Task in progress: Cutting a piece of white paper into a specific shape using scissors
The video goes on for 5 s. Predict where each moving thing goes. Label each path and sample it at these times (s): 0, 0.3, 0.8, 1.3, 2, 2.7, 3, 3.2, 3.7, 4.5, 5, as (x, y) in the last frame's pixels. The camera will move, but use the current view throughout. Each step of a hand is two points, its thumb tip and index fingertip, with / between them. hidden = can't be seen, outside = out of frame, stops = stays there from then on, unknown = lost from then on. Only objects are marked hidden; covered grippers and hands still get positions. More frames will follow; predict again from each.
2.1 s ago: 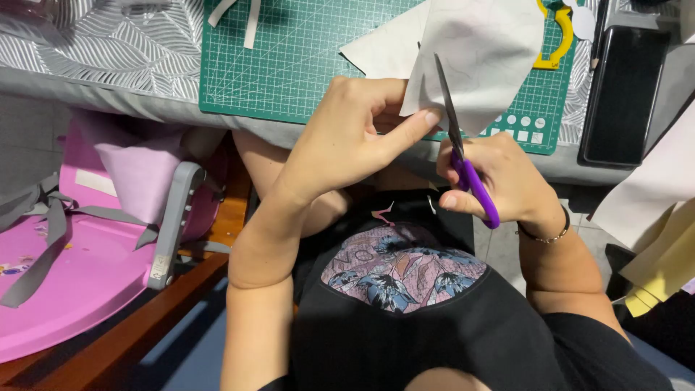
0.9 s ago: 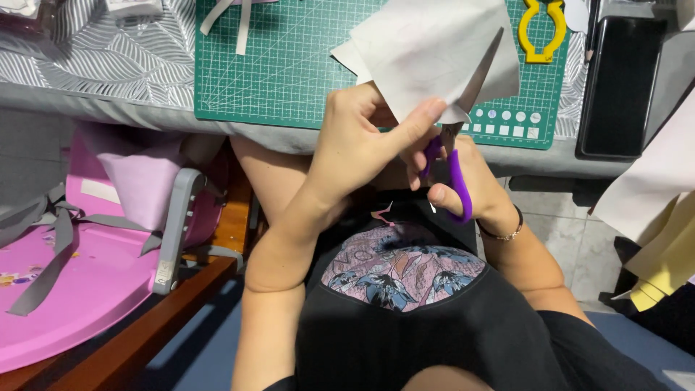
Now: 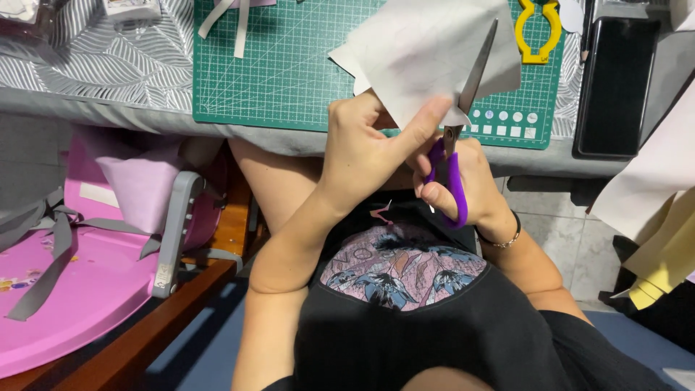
purple-handled scissors: (452, 133) (455, 132) (459, 138) (463, 145) (455, 119) (441, 122) (445, 116) (446, 113) (451, 114) (445, 112) (445, 113)
white paper sheet with patterned back: (434, 56) (437, 58) (438, 58) (442, 62) (487, 56) (468, 49) (473, 61) (473, 63) (472, 64) (476, 62) (469, 57)
left hand: (443, 106)/(430, 140) (449, 110)/(421, 157) (441, 114)/(372, 144) (441, 117)/(416, 135) (437, 93)/(428, 101) (422, 70)/(399, 95) (426, 79)/(401, 104) (428, 76)/(401, 105) (430, 81)/(395, 108) (431, 78)/(417, 101) (430, 76)/(422, 95)
right hand: (424, 190)/(427, 189) (430, 192)/(417, 180) (434, 190)/(442, 180) (436, 194)/(454, 185) (420, 176)/(425, 175) (427, 186)/(421, 171) (435, 187)/(429, 165) (437, 188)/(434, 164) (441, 186)/(442, 160) (435, 186)/(431, 157) (425, 172)/(434, 165)

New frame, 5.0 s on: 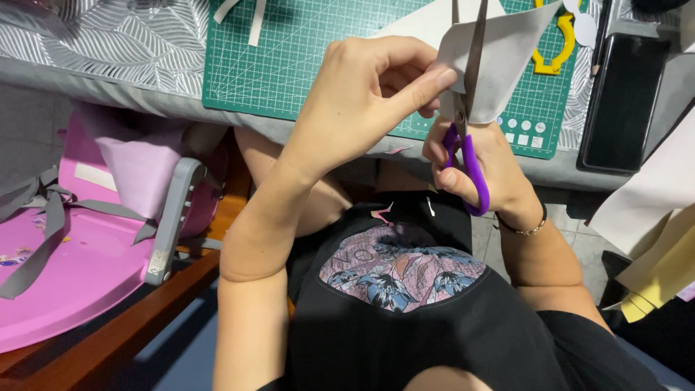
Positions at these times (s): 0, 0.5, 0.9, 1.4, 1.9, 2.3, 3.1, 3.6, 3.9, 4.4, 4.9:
purple-handled scissors: (462, 115) (465, 108) (463, 116) (461, 111) (466, 118) (470, 121) (478, 126) (476, 127) (472, 122) (449, 129) (447, 130)
white paper sheet with patterned back: (495, 60) (507, 57) (501, 61) (500, 60) (503, 64) (503, 86) (488, 85) (484, 84) (478, 79) (476, 61) (469, 58)
left hand: (454, 76)/(443, 95) (459, 72)/(450, 89) (456, 71)/(445, 90) (456, 77)/(442, 95) (451, 80)/(440, 100) (444, 85)/(432, 110) (445, 101)/(432, 123) (445, 105)/(430, 127) (443, 91)/(438, 114) (444, 99)/(429, 122) (442, 100)/(426, 125)
right hand: (439, 173)/(445, 167) (445, 178)/(434, 160) (449, 184)/(435, 173) (448, 181)/(435, 161) (443, 177)/(450, 169) (452, 189)/(466, 174) (469, 196)/(493, 181) (466, 195)/(491, 181) (461, 193)/(478, 181) (421, 182)/(427, 176) (418, 178)/(431, 174)

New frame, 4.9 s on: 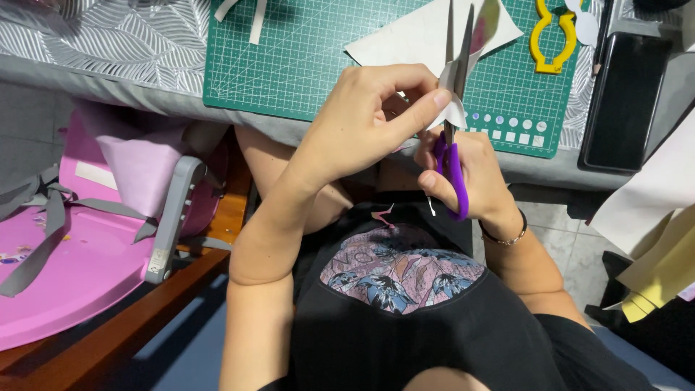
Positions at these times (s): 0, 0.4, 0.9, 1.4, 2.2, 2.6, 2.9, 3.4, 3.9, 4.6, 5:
purple-handled scissors: (450, 128) (456, 114) (462, 113) (467, 114) (497, 54) (520, 31) (515, 5) (460, 24) (551, 9) (551, 33) (561, 92)
white paper sheet with patterned back: (472, 54) (483, 70) (472, 102) (476, 99) (425, 82) (425, 82) (425, 82) (425, 82) (419, 74) (438, 71) (451, 75)
small paper cutout: hidden hidden (430, 98) (436, 97) (429, 62) (440, 67) (424, 38) (419, 39) hidden hidden hidden
left hand: (445, 96)/(429, 122) (444, 75)/(437, 85) (426, 90)/(422, 98) (436, 87)/(429, 99) (416, 61)/(431, 59) (432, 66)/(425, 61) (410, 23)/(405, 10) (361, 65)/(355, 60) (385, 87)/(368, 64) (397, 93)/(388, 66) (406, 92)/(413, 89)
right hand: (420, 176)/(433, 172) (428, 177)/(436, 161) (451, 177)/(469, 169) (457, 180)/(472, 170) (452, 103)/(476, 117) (451, 73)/(478, 78) (466, 2)/(494, 12) (420, 30)/(448, 23) outside/(520, 0) (485, 84)/(511, 81) (488, 106)/(518, 117)

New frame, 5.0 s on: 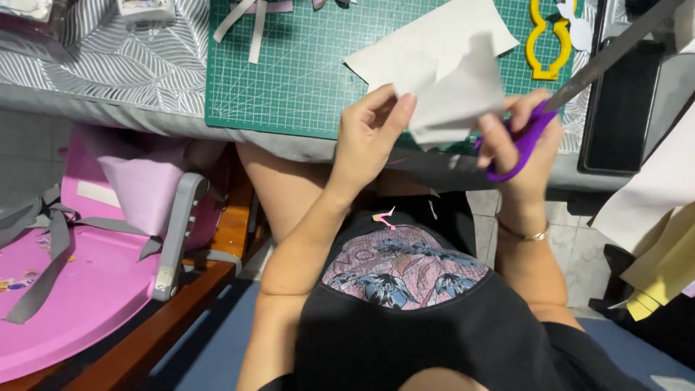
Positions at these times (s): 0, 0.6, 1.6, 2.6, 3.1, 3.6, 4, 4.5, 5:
purple-handled scissors: (558, 100) (501, 123) (451, 132) (451, 136) (457, 136) (460, 146) (500, 156) (504, 135) (525, 101)
white paper sheet with patterned back: (451, 92) (439, 155) (451, 167) (456, 176) (464, 176) (467, 185) (414, 189) (380, 205) (411, 193)
left hand: (405, 104)/(412, 102) (425, 106)/(431, 109) (441, 118)/(427, 132) (441, 120)/(431, 135) (449, 123)/(430, 151) (454, 135)/(436, 159) (397, 154)/(392, 164) (384, 167)/(374, 168) (377, 107)/(407, 128)
right hand: (486, 115)/(516, 125) (462, 152)/(461, 167) (462, 174)/(464, 175) (454, 198)/(460, 190) (427, 198)/(437, 186) (416, 213)/(430, 196) (452, 179)/(461, 184) (453, 154)/(464, 160) (445, 133)/(486, 133)

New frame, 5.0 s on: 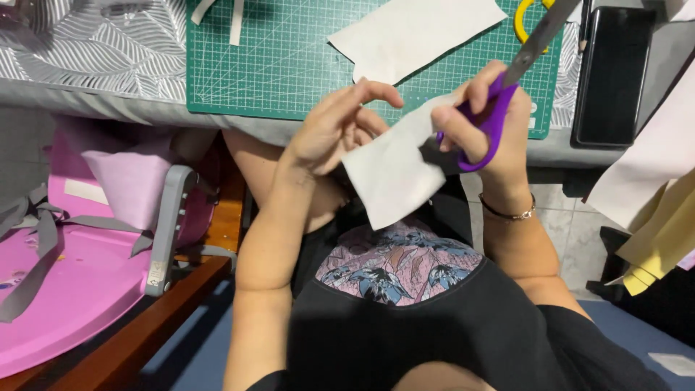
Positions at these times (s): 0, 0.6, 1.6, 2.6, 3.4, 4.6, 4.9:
purple-handled scissors: (515, 70) (537, 54) (503, 57) (445, 127) (446, 129) (452, 128) (452, 128)
white paper sheet with patterned back: (400, 163) (381, 117) (403, 117) (402, 140) (402, 144) (424, 151) (424, 153)
left hand: (365, 85)/(397, 105) (447, 120)/(453, 87) (429, 91)/(423, 88) (434, 88)/(423, 97) (434, 93)/(422, 104) (451, 94)/(448, 96) (451, 98)/(445, 100)
right hand: (435, 108)/(476, 106) (453, 77)/(489, 85) (443, 93)/(452, 95) (419, 186)/(427, 149) (424, 189)/(428, 154) (415, 166)/(434, 167) (415, 167)/(434, 171)

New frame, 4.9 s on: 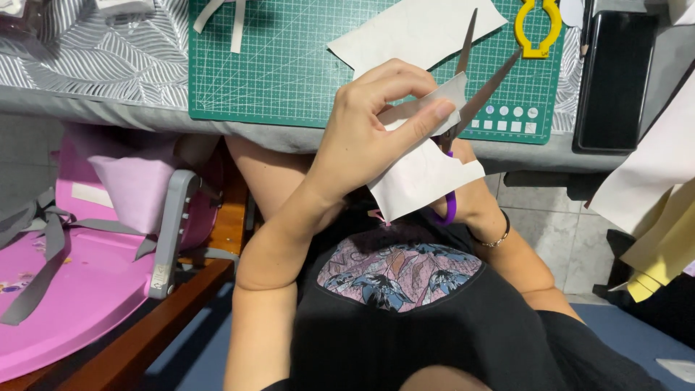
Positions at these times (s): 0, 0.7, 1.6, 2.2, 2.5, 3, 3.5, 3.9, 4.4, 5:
purple-handled scissors: (451, 134) (451, 136) (460, 143) (459, 144) (458, 138) (491, 127) (453, 123) (481, 86) (519, 93) (458, 122)
white paper sheet with patterned back: (421, 161) (415, 163) (401, 172) (402, 175) (411, 174) (397, 172) (351, 173) (381, 180) (376, 85) (351, 44)
left hand: (447, 107)/(441, 109) (444, 98)/(442, 108) (443, 108)/(436, 121) (440, 118)/(437, 131) (451, 113)/(446, 127) (433, 121)/(434, 120) (374, 131)/(370, 118) (413, 149)/(414, 95) (416, 113)/(409, 127) (407, 84)/(382, 101)
right hand: (414, 173)/(433, 176) (417, 175)/(440, 176) (443, 203)/(453, 182) (446, 204)/(446, 184) (425, 190)/(443, 180) (454, 164)/(456, 164) (428, 165)/(441, 160) (419, 133)/(453, 129) (436, 106)/(471, 118) (435, 178)/(433, 158)

